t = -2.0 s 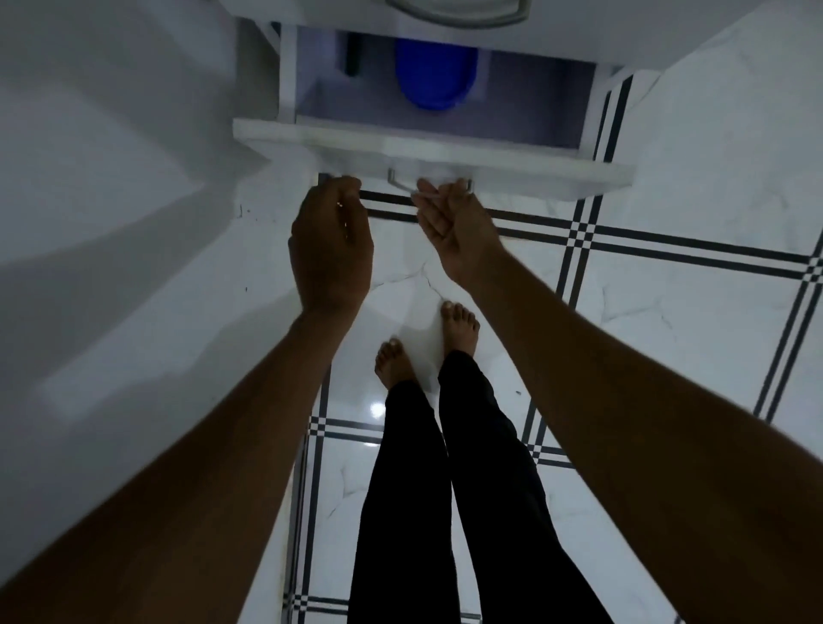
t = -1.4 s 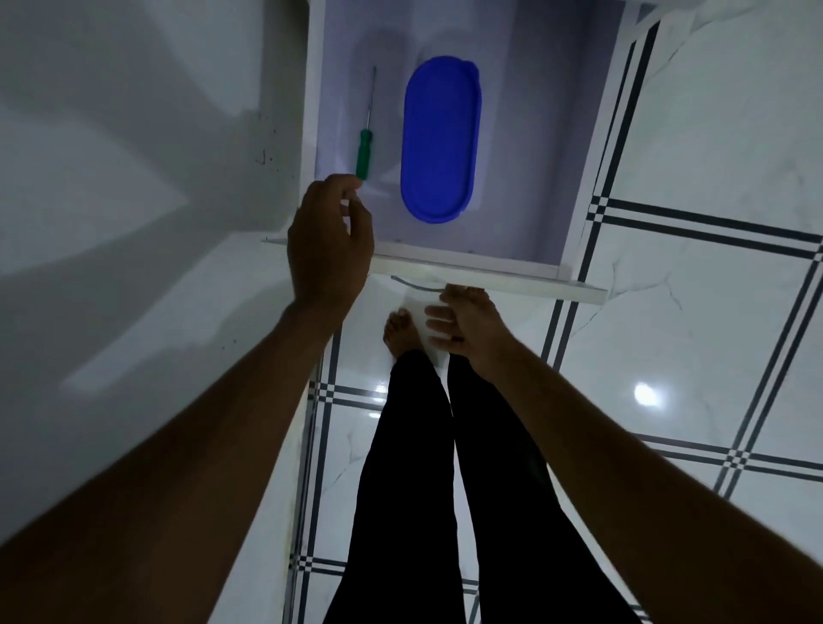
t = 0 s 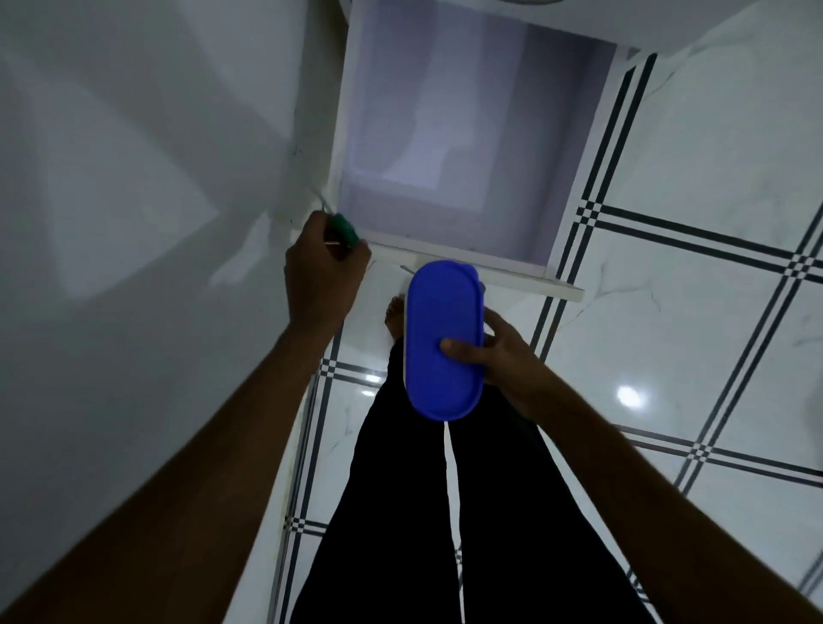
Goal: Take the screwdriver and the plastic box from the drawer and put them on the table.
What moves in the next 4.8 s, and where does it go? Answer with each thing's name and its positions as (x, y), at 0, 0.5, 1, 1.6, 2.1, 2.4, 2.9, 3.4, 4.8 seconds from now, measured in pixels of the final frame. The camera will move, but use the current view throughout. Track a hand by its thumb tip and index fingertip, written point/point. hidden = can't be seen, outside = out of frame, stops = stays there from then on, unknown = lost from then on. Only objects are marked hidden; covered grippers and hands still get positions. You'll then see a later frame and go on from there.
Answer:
white drawer with metal handle: (440, 261) (440, 261) (479, 94) (488, 42) (491, 47) (491, 47) (491, 47) hidden hidden
green-handled screwdriver: (334, 221) (330, 266) (381, 172) (406, 131) (440, 163) (661, 204) outside outside outside
oval plastic box with blue lid: (444, 340) (428, 304) (469, 209) (493, 146) (539, 194) outside outside outside outside
left hand: (363, 240)/(349, 232) (355, 283)/(341, 273) (393, 193)/(381, 193) (417, 154)/(403, 151) (447, 198)/(433, 167) (633, 264)/(632, 237) outside outside outside
right hand: (444, 350)/(452, 310) (420, 312)/(487, 252) (471, 219)/(540, 139) (495, 153)/(567, 63) (537, 204)/(559, 163) outside outside outside outside

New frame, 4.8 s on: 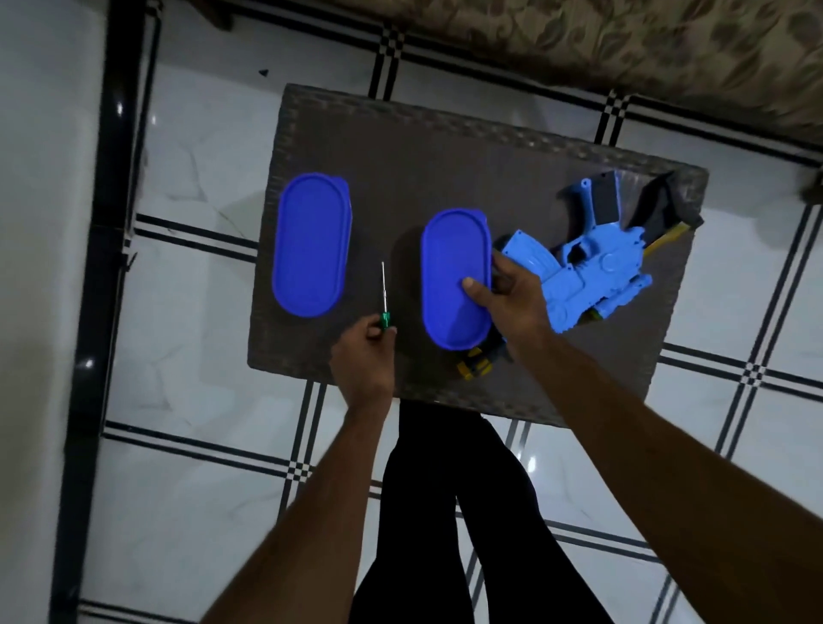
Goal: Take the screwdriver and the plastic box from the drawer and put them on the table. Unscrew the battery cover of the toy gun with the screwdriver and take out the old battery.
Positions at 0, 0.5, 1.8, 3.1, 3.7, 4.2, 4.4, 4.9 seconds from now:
oval plastic box with blue lid: (457, 278) (466, 287) (466, 287) (466, 287) (466, 287) (466, 287) (466, 287) (485, 247)
left hand: (395, 326)/(383, 319) (402, 357)/(385, 352) outside/(794, 571) outside outside (546, 276)/(547, 305) (510, 292)/(507, 318) (553, 233)/(557, 269)
right hand: (469, 290)/(484, 262) (553, 311)/(549, 300) outside (591, 264)/(495, 309) (588, 252)/(517, 313) (465, 282)/(436, 317) (473, 292)/(439, 337) (504, 264)/(450, 321)

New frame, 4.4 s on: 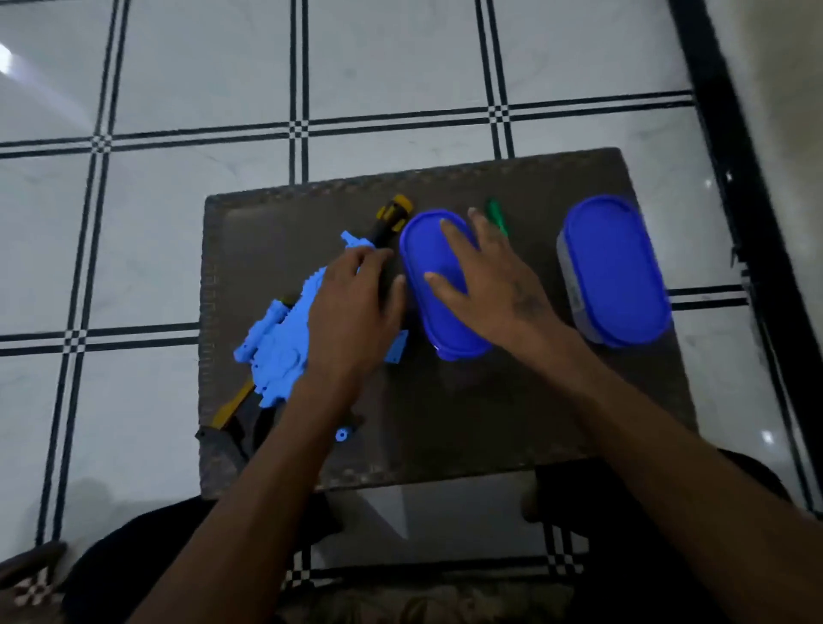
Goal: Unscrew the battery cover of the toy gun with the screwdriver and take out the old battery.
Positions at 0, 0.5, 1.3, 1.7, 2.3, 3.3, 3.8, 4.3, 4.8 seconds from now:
green-handled screwdriver: (498, 221) (498, 221) (498, 221) (498, 221) (498, 221) (498, 221) (472, 259) (436, 313) (398, 422)
oval plastic box with blue lid: (441, 283) (444, 283) (569, 381) (645, 338) stops
oval plastic box with blue lid: (612, 272) (612, 272) (612, 272) (612, 272) (588, 214) stops
blue toy gun: (298, 332) (298, 332) (298, 332) (298, 332) (321, 326) (311, 331) (324, 313) (333, 339) (342, 348)
left hand: (395, 280)/(386, 258) (361, 370)/(343, 335) (378, 378)/(357, 338) (363, 368)/(336, 329) (361, 332)/(333, 293) (311, 354)/(271, 307) (333, 342)/(296, 294) (336, 375)/(299, 321) (366, 399)/(314, 327)
right hand: (432, 272)/(451, 217) (406, 316)/(447, 235) (538, 436)/(588, 370) (606, 329)/(653, 280) (575, 242)/(622, 186) (528, 297)/(550, 257) (494, 220)/(489, 207) (430, 310)/(438, 267) (399, 412)/(396, 373)

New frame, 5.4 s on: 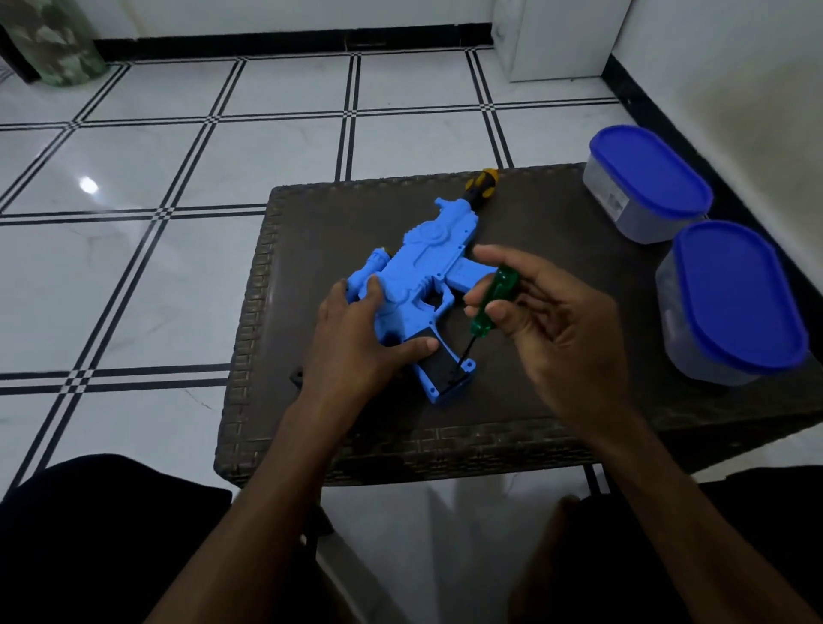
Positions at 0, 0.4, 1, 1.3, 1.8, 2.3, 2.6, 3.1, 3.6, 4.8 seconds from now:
green-handled screwdriver: (484, 320) (464, 322) (461, 330) (459, 315) (452, 320) (459, 324) (453, 317) (445, 283) (453, 286) (456, 286)
blue toy gun: (414, 278) (410, 277) (409, 280) (411, 278) (410, 277) (412, 275) (409, 273) (396, 254) stops
left hand: (432, 338)/(374, 273) (432, 339)/(376, 271) (434, 341)/(377, 273) (438, 338)/(377, 276) (433, 336)/(375, 274) (385, 350)/(381, 285) (387, 339)/(381, 284) (406, 302)/(374, 271) (432, 319)/(381, 295) (435, 327)/(380, 285)
right hand: (485, 302)/(482, 251) (467, 305)/(448, 276) (450, 316)/(447, 276) (433, 326)/(435, 292) (448, 311)/(428, 290) (452, 307)/(449, 266) (453, 297)/(437, 274) (448, 264)/(424, 227) (434, 282)/(430, 240) (445, 280)/(437, 227)

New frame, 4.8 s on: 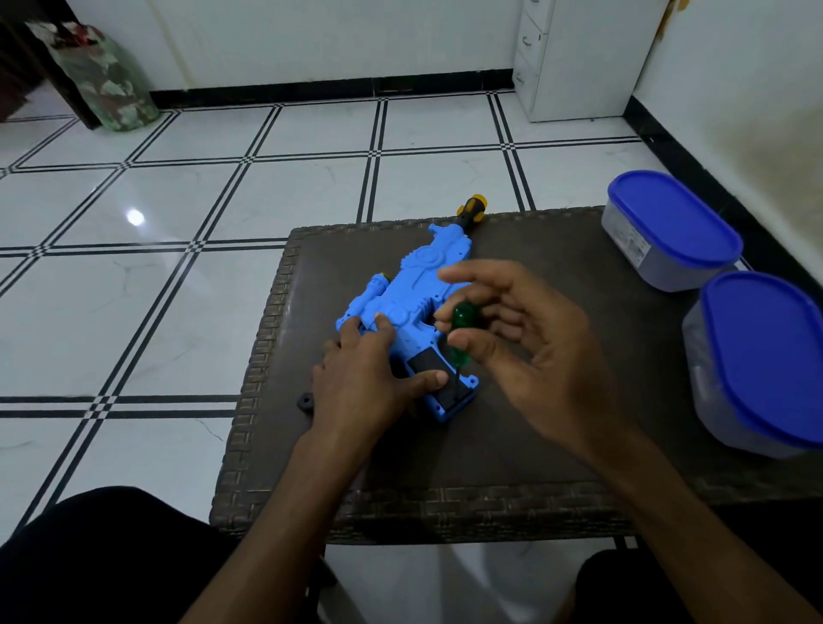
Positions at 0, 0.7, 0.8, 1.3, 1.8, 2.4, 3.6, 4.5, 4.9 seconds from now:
right hand: (450, 337)/(441, 284) (450, 340)/(439, 317) (442, 343)/(438, 318) (447, 335)/(442, 307) (449, 340)/(438, 311) (460, 333)/(450, 287) (446, 342)/(442, 306) (446, 342)/(444, 310) (466, 334)/(447, 313)

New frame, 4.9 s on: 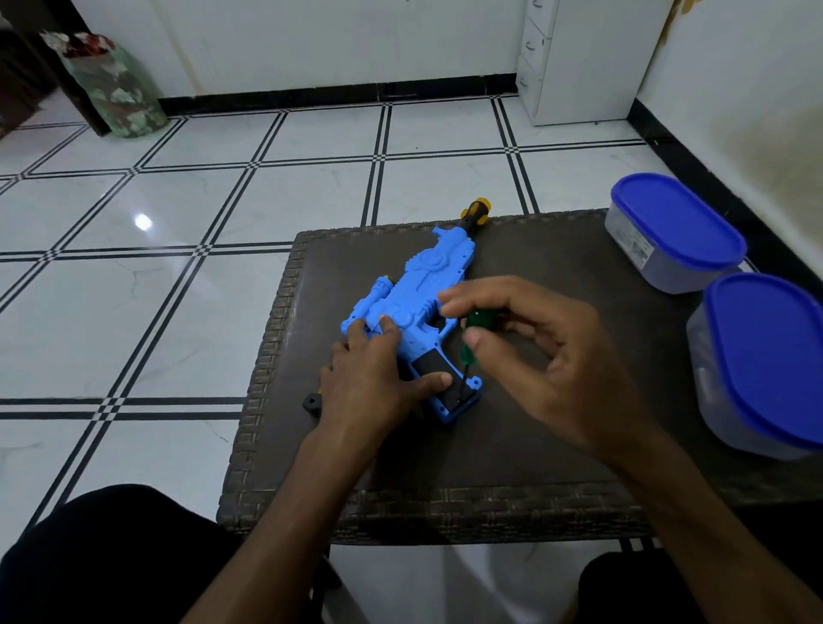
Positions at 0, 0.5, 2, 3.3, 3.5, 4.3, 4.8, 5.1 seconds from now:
left hand: (449, 377)/(392, 322) (447, 377)/(390, 323) (452, 376)/(397, 338) (455, 377)/(393, 335) (448, 378)/(392, 322) (452, 377)/(395, 329) (453, 376)/(397, 336) (451, 376)/(392, 338)
right hand: (469, 336)/(450, 315) (458, 342)/(444, 312) (447, 344)/(438, 315) (454, 346)/(440, 315) (469, 334)/(448, 292) (452, 342)/(439, 305) (447, 348)/(437, 319) (453, 345)/(431, 312)

